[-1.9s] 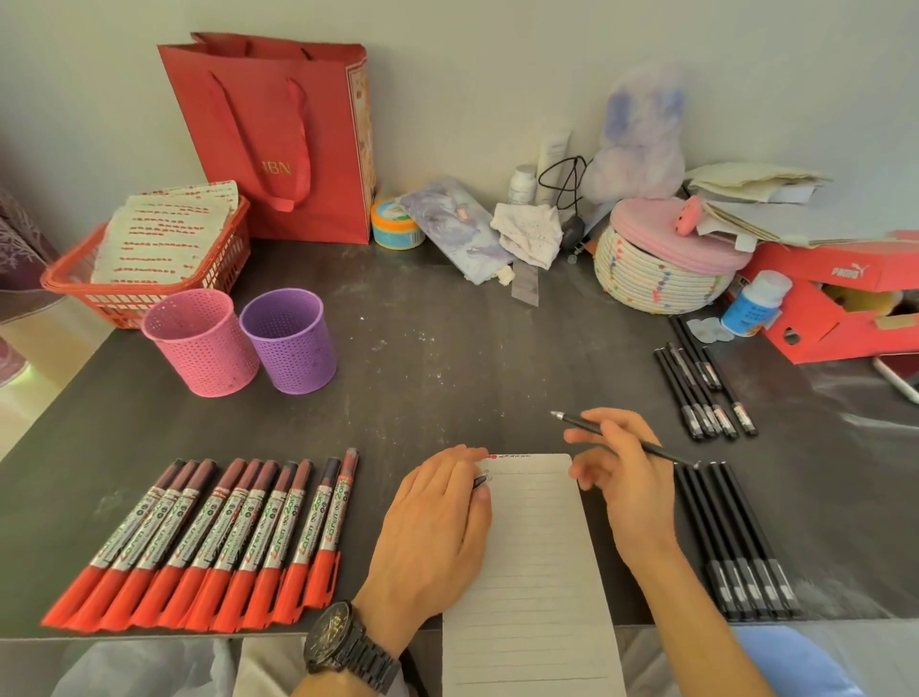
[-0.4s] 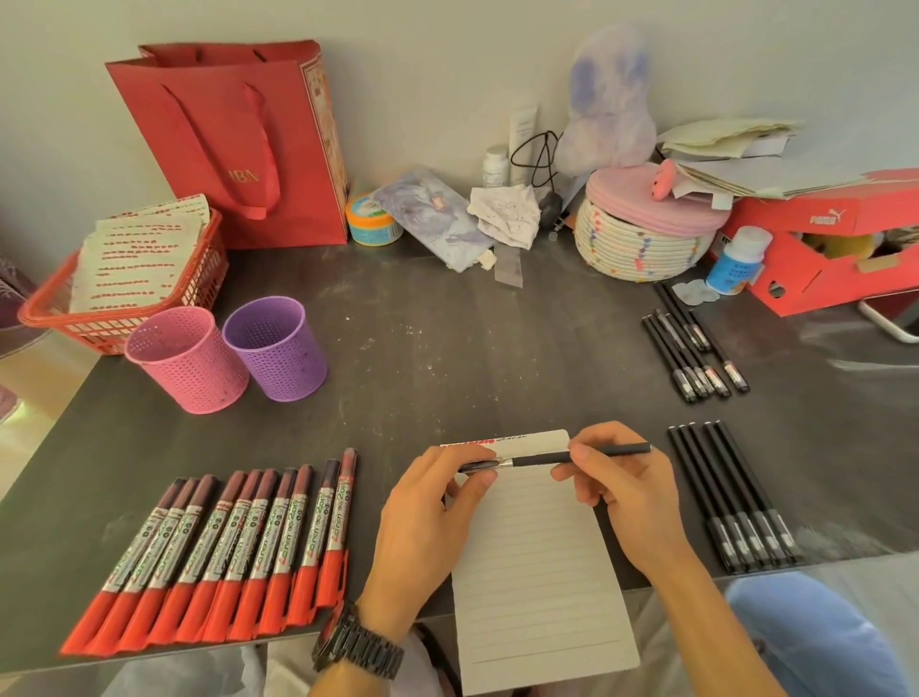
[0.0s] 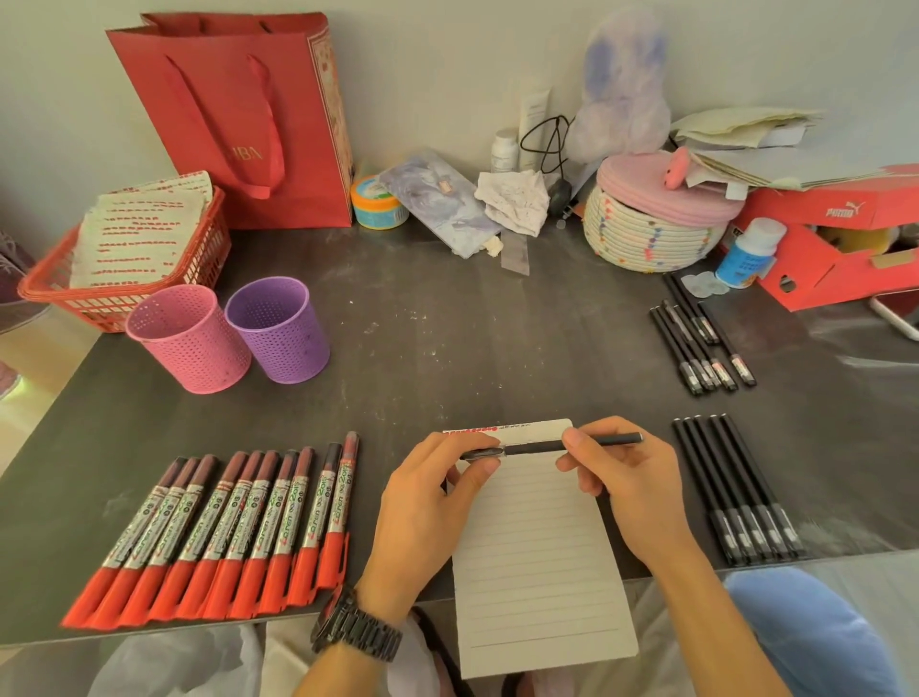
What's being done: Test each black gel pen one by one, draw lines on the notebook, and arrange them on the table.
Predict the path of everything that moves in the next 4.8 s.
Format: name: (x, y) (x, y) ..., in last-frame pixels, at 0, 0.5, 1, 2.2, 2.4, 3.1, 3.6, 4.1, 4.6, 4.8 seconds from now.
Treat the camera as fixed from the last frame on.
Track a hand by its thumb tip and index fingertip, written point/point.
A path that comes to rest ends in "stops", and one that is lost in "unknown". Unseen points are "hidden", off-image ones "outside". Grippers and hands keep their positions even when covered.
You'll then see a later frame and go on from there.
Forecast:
black gel pen: (557, 446) (546, 452) (615, 423) (780, 487) stops
black gel pen: (675, 352) (675, 352) (675, 352) (675, 352) (675, 352) (675, 352) (668, 337) (538, 435) (545, 461) (546, 460)
left hand: (491, 461)/(497, 439) (500, 472)/(502, 444) (501, 472)/(484, 420) (498, 471)/(485, 437) (498, 473)/(485, 438) (500, 472)/(488, 436) (499, 467)/(485, 433) (529, 490)/(503, 442) (512, 471)/(475, 505) (519, 471)/(467, 509)
right hand: (572, 431)/(567, 441) (546, 445)/(546, 445) (587, 417)/(585, 421) (775, 488)/(778, 477) (774, 489)/(776, 478) (727, 385)/(735, 382) (675, 355)/(699, 363) (519, 456)/(504, 449) (524, 446)/(521, 479) (530, 439)/(528, 471)

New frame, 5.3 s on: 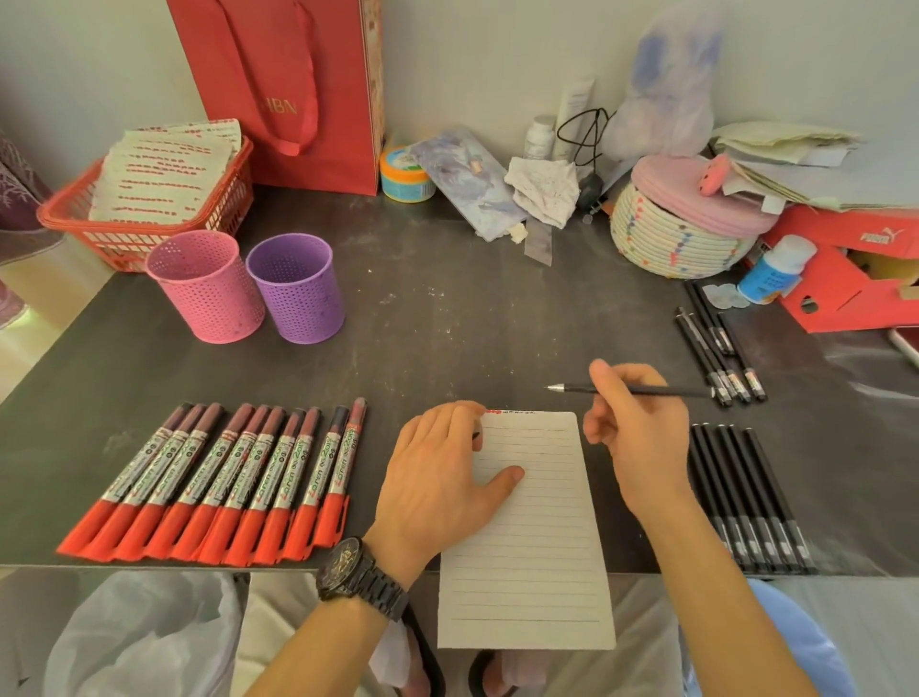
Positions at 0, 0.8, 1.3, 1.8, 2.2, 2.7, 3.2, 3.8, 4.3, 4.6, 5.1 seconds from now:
black gel pen: (629, 389) (610, 388) (606, 389) (603, 390) (606, 390) (606, 390) (628, 383) (604, 429) (595, 430) (584, 430) (558, 439)
left hand: (521, 468)/(479, 446) (518, 474)/(489, 461) (519, 473)/(489, 462) (518, 474)/(488, 463) (518, 473)/(488, 463) (519, 474)/(489, 464) (521, 474)/(488, 463) (488, 432)/(498, 399) (485, 432)/(496, 416) (489, 436)/(500, 416) (503, 451)/(508, 428)
right hand: (597, 363)/(599, 380) (565, 375)/(577, 401) (561, 377)/(570, 402) (560, 378)/(567, 402) (561, 379)/(568, 401) (562, 380)/(570, 403) (584, 353)/(587, 386) (598, 416)/(586, 429) (601, 422)/(592, 428) (591, 419)/(585, 428) (569, 427)/(556, 431)

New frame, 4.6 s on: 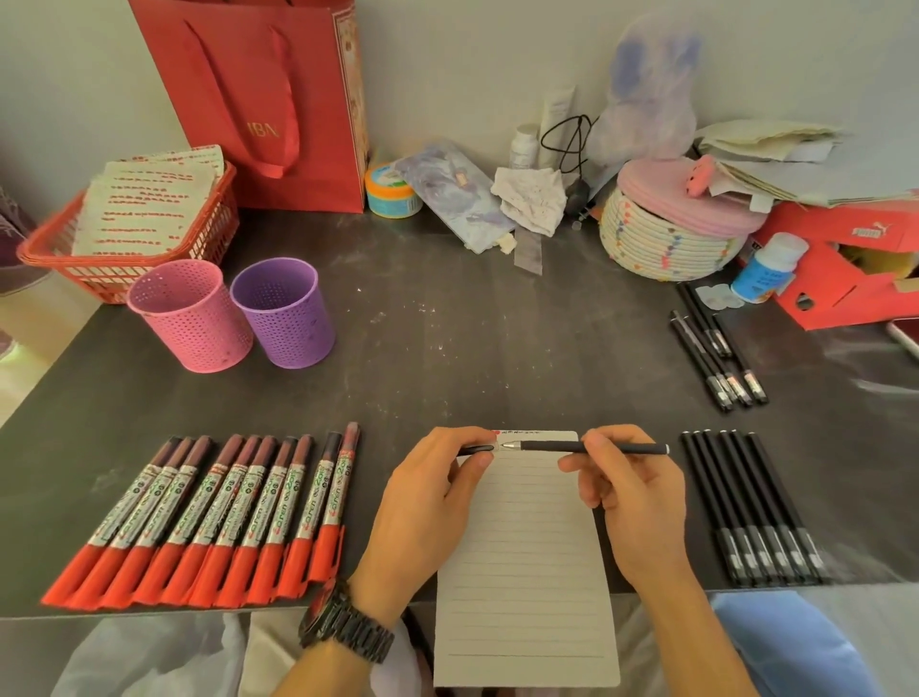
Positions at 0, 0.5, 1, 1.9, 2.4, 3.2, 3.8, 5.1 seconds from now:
black gel pen: (582, 447) (555, 457) (557, 452) (584, 452) (869, 459) (809, 505) (807, 505) hidden
black gel pen: (698, 364) (698, 364) (698, 364) (698, 364) (698, 364) (698, 364) (698, 364) (674, 351)
left hand: (485, 456)/(496, 435) (500, 472)/(505, 447) (497, 462)/(503, 440) (520, 479)/(508, 425) (509, 480)/(493, 437) stops
right hand: (589, 434)/(583, 445) (566, 444)/(554, 448) (577, 430)/(564, 453) (542, 445)/(542, 446) (833, 481)/(838, 488) (804, 508)/(801, 487) (801, 509)/(795, 485) (676, 362)/(666, 370)

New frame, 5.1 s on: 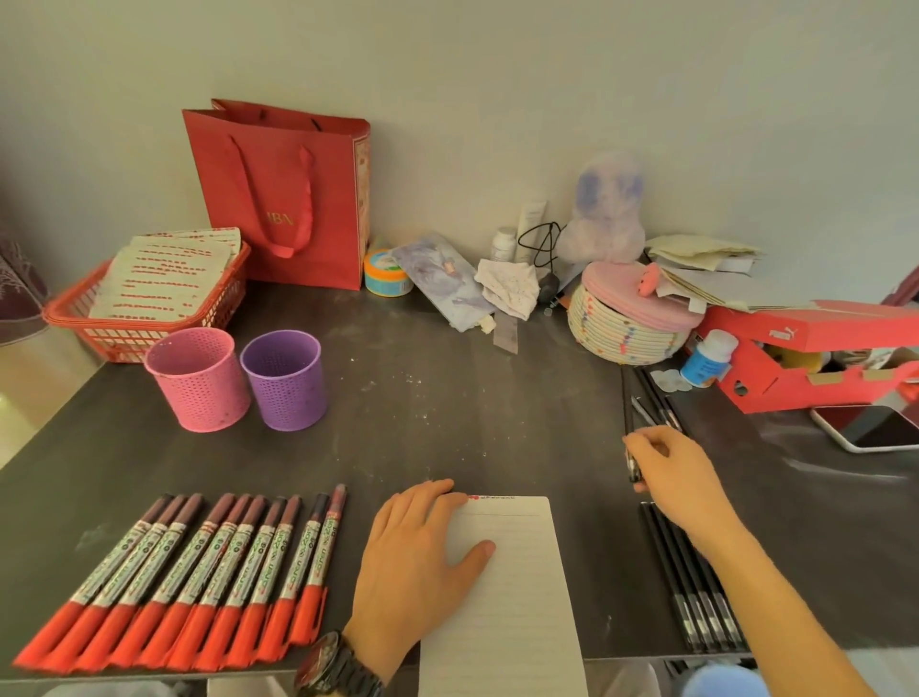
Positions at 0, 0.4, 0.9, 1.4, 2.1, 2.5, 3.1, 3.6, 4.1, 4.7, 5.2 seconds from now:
black gel pen: (629, 427) (532, 519) (539, 549) (581, 528) (584, 467) (584, 467) (579, 469) (576, 471) (578, 471) (587, 468) (607, 488)
left hand: (489, 537)/(468, 488) (500, 546)/(489, 511) (504, 557)/(460, 582) (506, 556)/(466, 550) (489, 549)/(469, 511) (541, 551)/(523, 540) (520, 541)/(519, 523) (520, 538)/(520, 515) (520, 543)/(521, 513) (535, 530)/(529, 508) (509, 497)/(514, 476)
right hand: (631, 437)/(623, 444) (509, 533)/(501, 527) (513, 530)/(505, 560) (578, 512)/(552, 518) (537, 450)/(541, 469) (537, 450)/(546, 474) (532, 459)/(540, 481) (532, 460)/(538, 482) (533, 460)/(539, 482) (541, 451)/(547, 475) (581, 481)/(579, 481)

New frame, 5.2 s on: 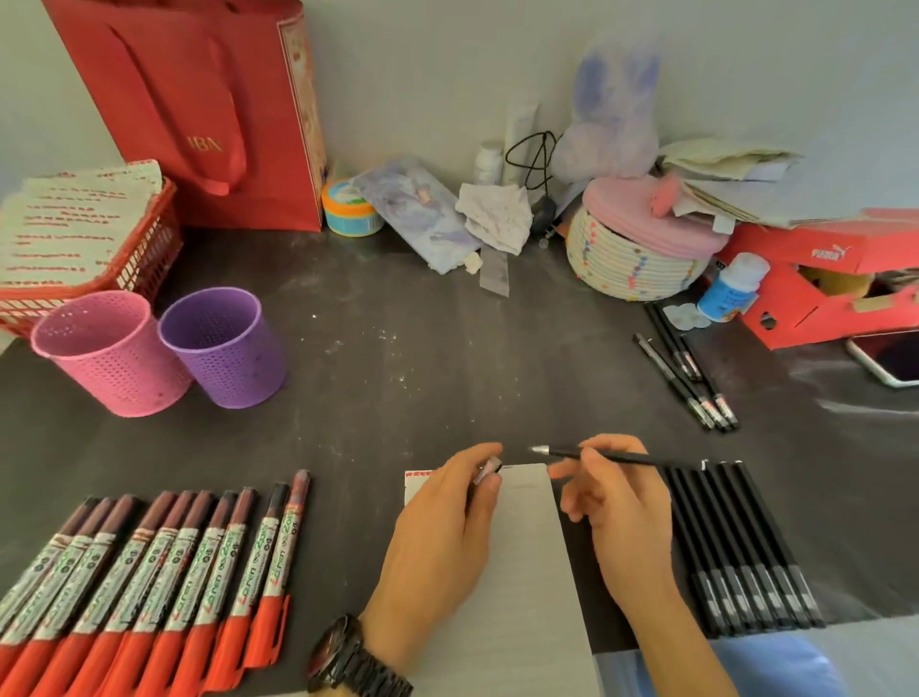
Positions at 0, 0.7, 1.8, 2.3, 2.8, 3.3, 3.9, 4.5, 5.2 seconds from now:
black gel pen: (617, 457) (603, 462) (572, 471) (567, 477) (567, 473) (866, 465) (794, 532) (804, 536) (808, 529)
left hand: (501, 478)/(506, 451) (492, 470)/(507, 476) (508, 487)/(512, 464) (514, 494)/(519, 461) (528, 500)/(540, 475) (511, 509)/(526, 511) (513, 529)/(527, 523) (469, 526)/(474, 484) (452, 539)/(454, 498)
right hand: (586, 451)/(584, 453) (585, 451)/(568, 459) (583, 459)/(571, 468) (566, 465)/(558, 471) (526, 475)/(528, 473) (811, 483)/(818, 472) (785, 522)/(806, 519) (800, 524)/(802, 519) (792, 515)/(812, 519)

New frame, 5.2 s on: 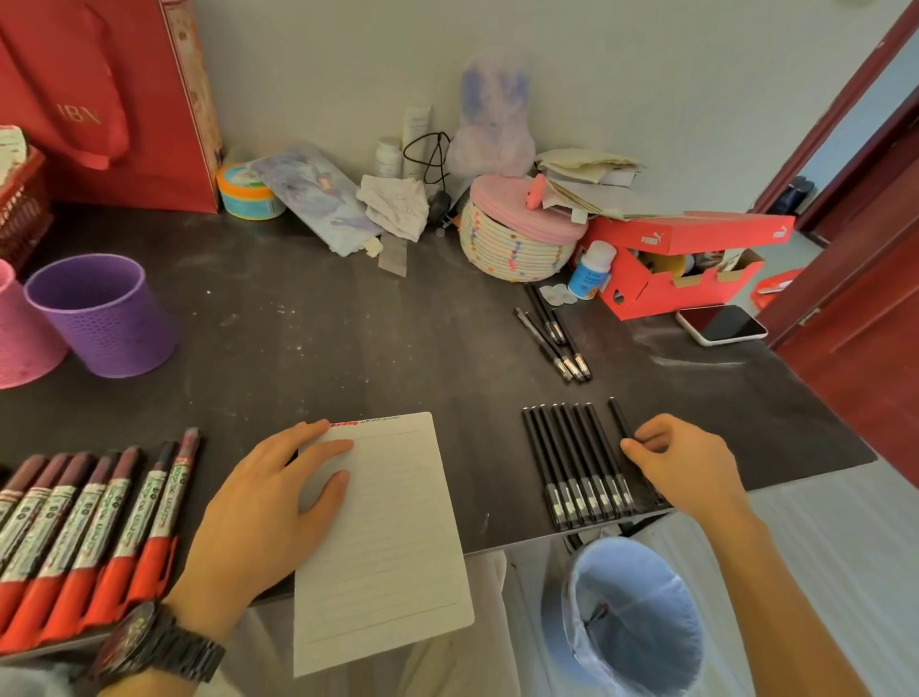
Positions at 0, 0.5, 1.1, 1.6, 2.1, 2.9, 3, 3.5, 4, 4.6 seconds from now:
black gel pen: (635, 448) (629, 453) (635, 451) (626, 450) (621, 455) (617, 455) stops
clear-barrel gel pen: (543, 345) (543, 345) (543, 345) (543, 345) (543, 345) (537, 337) (534, 337) (441, 437) (451, 496) (503, 414)
left hand: (342, 474)/(347, 445) (335, 479)/(341, 445) (334, 477)/(342, 444) (334, 476)/(341, 444) (333, 478)/(341, 445) (338, 478)/(346, 437) (336, 478)/(345, 434) (329, 458)/(342, 437) (390, 511)/(380, 520) (402, 492)/(365, 490)
right hand: (624, 439)/(638, 441) (627, 447)/(624, 438) (627, 448)/(634, 445) (626, 442)/(625, 444) (621, 442)/(622, 447) (537, 355)/(553, 355) (538, 356)/(552, 360) (420, 468)/(410, 463) (402, 479)/(389, 505) (475, 403)/(450, 404)

